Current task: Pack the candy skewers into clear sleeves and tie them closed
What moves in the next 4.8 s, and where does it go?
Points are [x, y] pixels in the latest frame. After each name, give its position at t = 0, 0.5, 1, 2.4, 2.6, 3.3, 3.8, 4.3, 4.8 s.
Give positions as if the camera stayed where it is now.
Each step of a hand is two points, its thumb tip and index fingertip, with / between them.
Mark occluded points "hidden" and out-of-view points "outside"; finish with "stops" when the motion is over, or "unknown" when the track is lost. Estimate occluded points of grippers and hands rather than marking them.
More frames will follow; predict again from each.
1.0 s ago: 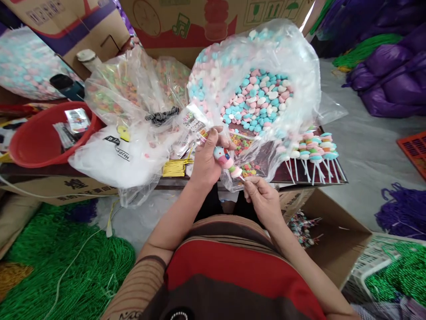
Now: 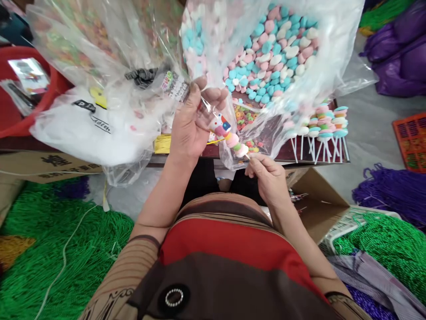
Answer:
pastel candy skewer with cartoon figure: [228, 138] [233, 139] [230, 140] [237, 130] [234, 131] [230, 132] [227, 137] [234, 134] [236, 133]
clear printed candy sleeve: [186, 97] [194, 107] [202, 106] [195, 96] [195, 96] [203, 105] [204, 108] [214, 110] [230, 121]
left hand: [195, 86]/[204, 82] [201, 94]/[210, 90] [215, 92]/[225, 98] [190, 79]/[201, 79] [193, 80]/[204, 82] [198, 88]/[209, 92] [196, 94]/[206, 95] [226, 98]/[223, 99] [244, 117]/[240, 118]
right hand: [250, 159]/[246, 159] [251, 157]/[243, 165] [247, 157]/[244, 160] [258, 152]/[250, 161] [255, 153]/[244, 161] [248, 155]/[245, 157] [247, 155]/[243, 157] [246, 153]/[248, 153] [254, 149]/[244, 158]

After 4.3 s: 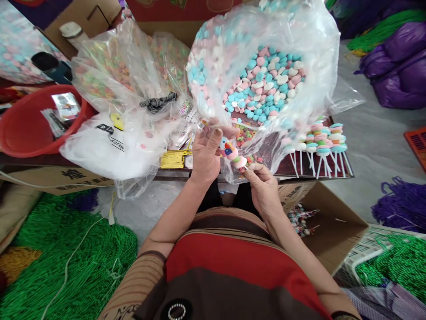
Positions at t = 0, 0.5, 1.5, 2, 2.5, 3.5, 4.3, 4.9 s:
pastel candy skewer with cartoon figure: [231, 152] [233, 151] [225, 142] [224, 145] [227, 145] [226, 139] [239, 133] [241, 134]
clear printed candy sleeve: [212, 133] [226, 142] [220, 128] [212, 120] [216, 124] [222, 128] [238, 128] [240, 127]
left hand: [220, 125]/[220, 124] [238, 139]/[236, 138] [242, 134]/[237, 147] [229, 122]/[230, 134] [212, 128]/[228, 126] [220, 131]/[229, 129] [241, 157]/[237, 151] [236, 160]/[238, 162]
right hand: [244, 169]/[247, 169] [251, 165]/[244, 173] [242, 170]/[237, 174] [242, 172]/[235, 177] [241, 172]/[236, 178] [240, 168]/[235, 174] [247, 161]/[238, 167] [250, 155]/[240, 164]

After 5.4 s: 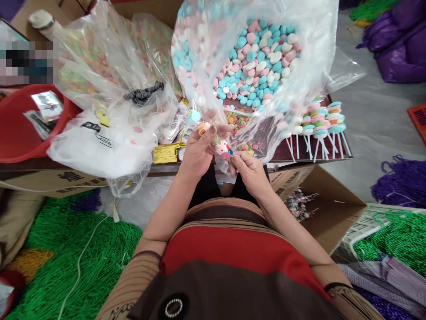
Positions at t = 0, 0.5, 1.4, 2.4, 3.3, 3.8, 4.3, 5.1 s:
pastel candy skewer with cartoon figure: [212, 137] [210, 139] [203, 137] [233, 120] [246, 141] [243, 142] [245, 147] [244, 145]
clear printed candy sleeve: [208, 132] [206, 137] [200, 133] [233, 114] [250, 137] [246, 138] [247, 142] [246, 142]
left hand: [211, 123]/[220, 117] [212, 129]/[219, 122] [195, 120]/[214, 120] [240, 148]/[239, 132] [232, 153]/[234, 151] [232, 155]/[229, 155] [241, 162]/[241, 163] [237, 156]/[235, 159]
right hand: [232, 154]/[227, 161] [229, 154]/[224, 153] [226, 160]/[225, 164] [229, 155]/[228, 156] [271, 114]/[264, 103] unknown

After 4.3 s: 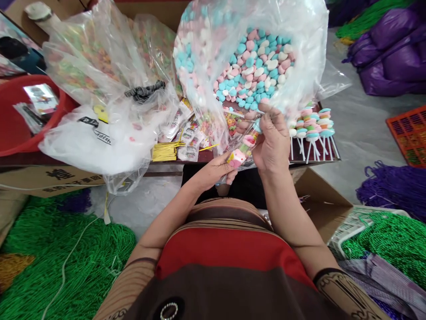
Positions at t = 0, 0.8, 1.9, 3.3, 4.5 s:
pastel candy skewer with cartoon figure: [246, 146] [244, 144] [235, 128] [224, 124] [258, 152]
clear printed candy sleeve: [248, 141] [246, 141] [238, 123] [224, 118] [260, 147]
gold twist tie: [209, 148] [209, 148] [223, 145] [229, 152] [245, 173]
left hand: [242, 160]/[240, 162] [236, 155]/[234, 158] [233, 145]/[232, 151] [221, 153]/[222, 147] [252, 169]/[249, 184]
right hand: [262, 115]/[252, 98] [249, 129]/[241, 108] [239, 131]/[236, 120] [231, 154]/[227, 162] [262, 148]/[240, 143]

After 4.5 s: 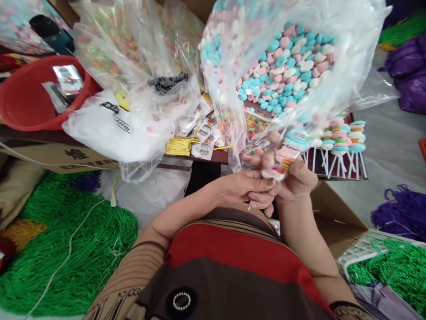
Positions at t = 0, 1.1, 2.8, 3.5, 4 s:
pastel candy skewer with cartoon figure: [285, 160] [232, 136] [227, 127] [241, 132] [222, 129]
clear printed candy sleeve: [288, 155] [233, 134] [227, 122] [243, 127] [221, 124]
gold twist tie: [270, 181] [225, 147] [220, 143] [230, 148] [221, 148]
left hand: [278, 178]/[268, 192] [233, 147]/[231, 157] [224, 137]/[221, 154] [231, 143]/[228, 163] unknown
right hand: [293, 157]/[262, 147] [228, 131]/[227, 126] [228, 146]/[228, 152] [229, 147]/[233, 154] [225, 148]/[224, 152]

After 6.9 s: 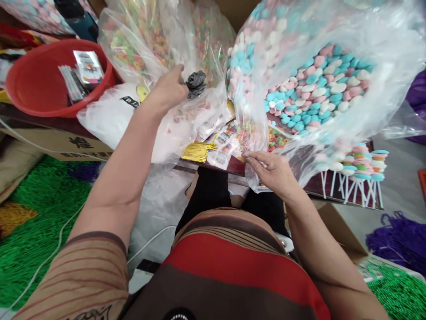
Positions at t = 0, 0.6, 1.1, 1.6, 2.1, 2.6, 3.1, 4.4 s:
small wrapped cartoon candy: hidden hidden hidden hidden [274, 145] [285, 165] [279, 172] [282, 159]
left hand: [186, 82]/[188, 66] [229, 133]/[226, 133] [226, 130]/[223, 131] [226, 130]/[228, 135] [253, 150]/[253, 145] [272, 165]/[255, 167] [276, 172]/[265, 171] [269, 158]/[264, 158]
right hand: [247, 158]/[238, 157] [253, 170]/[241, 168] [258, 173]/[248, 171] [258, 173]/[249, 172] [276, 143]/[273, 149] [282, 168]/[279, 158] [292, 162]/[284, 185] [369, 194]/[367, 192]

